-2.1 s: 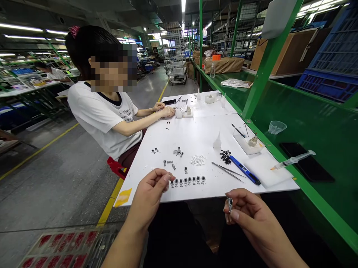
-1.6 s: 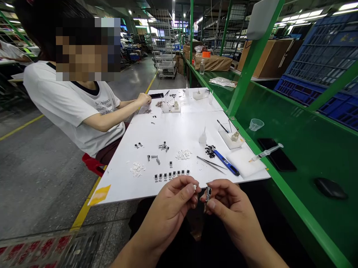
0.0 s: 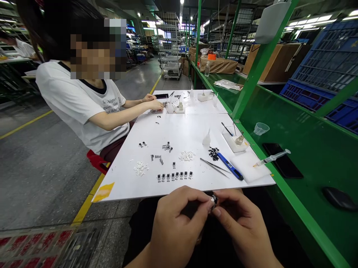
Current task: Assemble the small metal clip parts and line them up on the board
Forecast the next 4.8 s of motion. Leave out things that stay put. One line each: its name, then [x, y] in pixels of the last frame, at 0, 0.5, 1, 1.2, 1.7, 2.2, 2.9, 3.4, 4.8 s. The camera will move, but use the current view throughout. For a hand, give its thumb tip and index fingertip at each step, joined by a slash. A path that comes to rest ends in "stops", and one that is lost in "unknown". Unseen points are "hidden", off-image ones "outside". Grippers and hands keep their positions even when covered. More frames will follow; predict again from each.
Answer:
small metal clip: [214, 200] [212, 198] [210, 202] [210, 202] [213, 202] [213, 205] [212, 206] [211, 200] [209, 206]
left hand: [207, 199]/[210, 204] [207, 199]/[209, 204] [202, 201]/[208, 205] [202, 201]/[209, 203] [203, 203]/[211, 208] [201, 204]/[208, 208] [204, 206]/[210, 213] [205, 201]/[212, 202] [207, 197]/[209, 201]
right hand: [213, 208]/[215, 197] [213, 207]/[212, 197] [210, 208]/[212, 197] [211, 208]/[212, 196] [214, 209]/[213, 199] [215, 211]/[213, 198] [214, 211]/[211, 201] [212, 206]/[211, 193] [212, 211]/[205, 198]

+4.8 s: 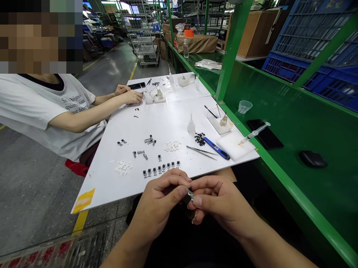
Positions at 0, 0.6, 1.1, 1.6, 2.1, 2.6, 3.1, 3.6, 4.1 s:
small metal clip: [190, 195] [191, 192] [197, 189] [200, 191] [199, 187] [201, 193] [200, 192] stops
left hand: [188, 187]/[191, 190] [187, 185]/[188, 185] [188, 195]/[196, 184] [187, 192]/[198, 190] [190, 191]/[199, 185] [190, 197]/[200, 191] [190, 194]/[200, 191] [189, 192]/[197, 188] [188, 193]/[197, 192]
right hand: [191, 200]/[186, 188] [194, 196]/[187, 188] [203, 187]/[203, 198] [205, 188]/[210, 203] [206, 185]/[209, 201] [209, 188]/[216, 210] [208, 189]/[217, 209] [207, 186]/[215, 207] [206, 188]/[211, 204]

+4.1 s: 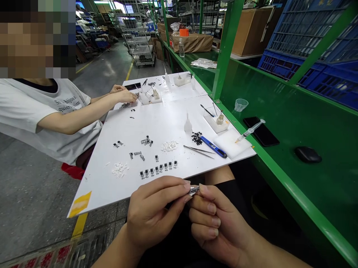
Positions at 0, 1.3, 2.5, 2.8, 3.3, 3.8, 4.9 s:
small metal clip: [194, 191] [191, 191] [186, 195] [186, 194] [186, 195] [185, 194] [184, 197]
left hand: [183, 192]/[192, 191] [178, 191]/[188, 190] [177, 186]/[182, 197] [182, 190]/[183, 199] [184, 187]/[180, 205] [183, 192]/[188, 192] [179, 188]/[187, 196]
right hand: [201, 187]/[206, 202] [198, 186]/[206, 203] [187, 202]/[184, 190] [190, 202]/[184, 190] [190, 201]/[185, 190] [190, 201]/[182, 188] [188, 206]/[180, 192]

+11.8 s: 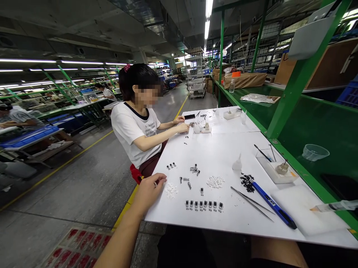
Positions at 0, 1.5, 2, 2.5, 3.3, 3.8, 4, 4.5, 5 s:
small metal clip: [190, 185] hidden hidden [228, 250] [201, 224] [194, 222] [195, 223] [211, 240] [223, 243]
left hand: [165, 179]/[167, 179] [193, 186]/[197, 183] [192, 187]/[192, 184] [227, 258]/[226, 235] [203, 234]/[203, 217] [188, 230]/[196, 213] [188, 232]/[197, 215] [210, 253]/[212, 228] [224, 249]/[225, 236]

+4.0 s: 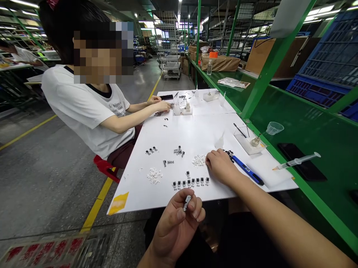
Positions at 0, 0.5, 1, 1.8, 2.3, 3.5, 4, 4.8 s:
small metal clip: [187, 203] [208, 213] [222, 213] [224, 213] [224, 212] [226, 211] stops
left hand: [183, 213]/[190, 194] [209, 226]/[208, 202] [219, 217]/[221, 206] [217, 215]/[226, 207] [216, 214]/[226, 206] [216, 214]/[231, 208] [217, 215]/[227, 207] [216, 211]/[230, 204]
right hand: [206, 161]/[208, 163] [221, 195]/[218, 192] [230, 214]/[228, 218] [234, 214]/[231, 219] [234, 216]/[227, 218] [237, 216]/[227, 220] [238, 211]/[232, 221] [240, 213]/[227, 215]

